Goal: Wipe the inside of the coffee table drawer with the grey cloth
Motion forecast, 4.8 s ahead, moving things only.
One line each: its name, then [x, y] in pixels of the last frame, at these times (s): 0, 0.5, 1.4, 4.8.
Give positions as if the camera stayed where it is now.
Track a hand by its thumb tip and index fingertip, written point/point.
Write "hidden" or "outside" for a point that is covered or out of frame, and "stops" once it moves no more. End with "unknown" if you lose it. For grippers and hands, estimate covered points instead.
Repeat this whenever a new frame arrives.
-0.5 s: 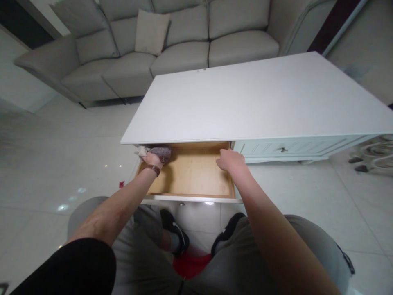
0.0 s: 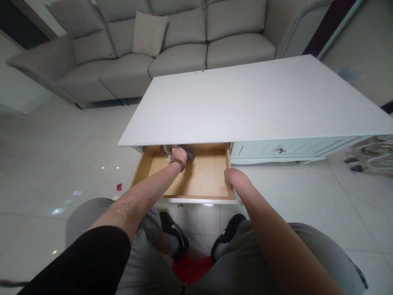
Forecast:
grey patterned cloth: [178, 153] [214, 151] [155, 163] hidden
left hand: [187, 144]/[182, 143] [229, 149]/[226, 148] [160, 166]/[168, 164] unknown
right hand: [232, 186]/[227, 180] [230, 183]/[226, 177] [228, 182]/[226, 177] [223, 183]/[224, 179]

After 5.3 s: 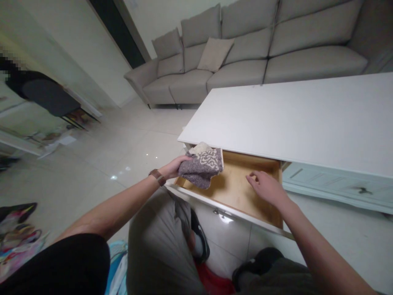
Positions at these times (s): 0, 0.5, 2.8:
right hand: [250, 179]/[250, 180] [232, 182]/[233, 178] [237, 174]/[235, 171]

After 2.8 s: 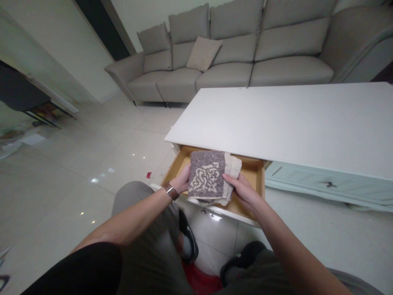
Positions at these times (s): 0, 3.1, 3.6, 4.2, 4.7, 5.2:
grey patterned cloth: [212, 176] [180, 175] [218, 179] [215, 181] stops
left hand: [200, 157]/[210, 163] [185, 169]/[185, 168] [209, 191]/[211, 188] [166, 203]/[170, 201] [134, 232]/[144, 225] [184, 218]/[189, 212]
right hand: [222, 175]/[221, 171] [250, 171]/[248, 171] [246, 172]/[245, 173] [229, 182]/[229, 180] [230, 206]/[226, 202] [236, 206]/[227, 197]

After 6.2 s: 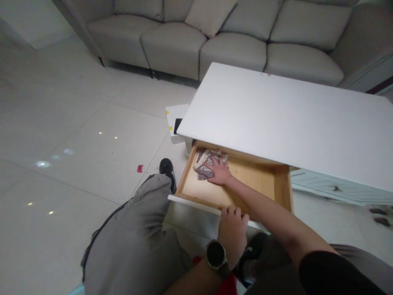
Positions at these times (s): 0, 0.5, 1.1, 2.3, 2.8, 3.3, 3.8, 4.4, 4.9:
grey patterned cloth: [209, 164] [221, 165] [262, 179] [219, 170] [202, 171] [201, 180] [235, 184] [264, 190] [265, 179]
right hand: [209, 181]/[203, 164] [221, 176]/[217, 165] [258, 193]/[256, 175] [213, 184]/[213, 169] [193, 187]/[195, 172] [194, 194]/[193, 180] [229, 199]/[228, 183] [263, 205]/[255, 186] [259, 188]/[257, 172]

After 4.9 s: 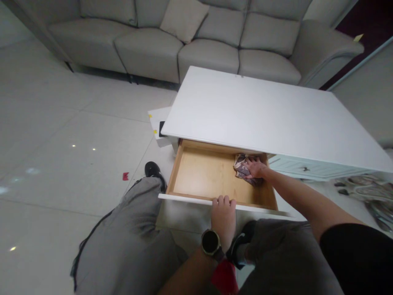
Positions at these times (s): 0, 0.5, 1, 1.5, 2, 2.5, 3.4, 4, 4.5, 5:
grey patterned cloth: [249, 169] [238, 168] [211, 162] [194, 160] [192, 166] [189, 177] [247, 172] [250, 159] [211, 154] [188, 154]
right hand: [244, 177]/[242, 163] [236, 178]/[232, 165] [205, 172]/[203, 159] [187, 169]/[185, 156] [185, 178]/[184, 165] [186, 191]/[182, 178] [245, 177]/[243, 167] [248, 158]/[261, 153] [208, 150]/[220, 145] [186, 157]/[185, 146]

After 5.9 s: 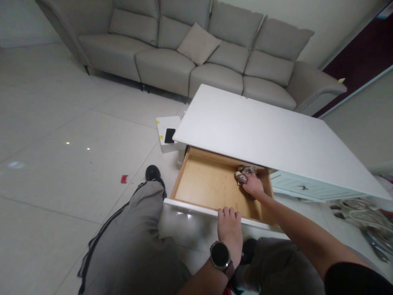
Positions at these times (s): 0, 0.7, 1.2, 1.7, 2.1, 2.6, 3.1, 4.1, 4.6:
grey patterned cloth: [245, 176] [191, 163] [179, 182] [171, 186] [198, 195] [227, 202] [268, 206] [263, 206] [260, 177]
right hand: [243, 184]/[241, 177] [189, 164]/[189, 153] [181, 188]/[174, 177] [183, 198]/[176, 198] [213, 206]/[211, 205] [243, 215]/[241, 212] [277, 217]/[278, 217] [259, 213]/[254, 203] [252, 182]/[249, 179]

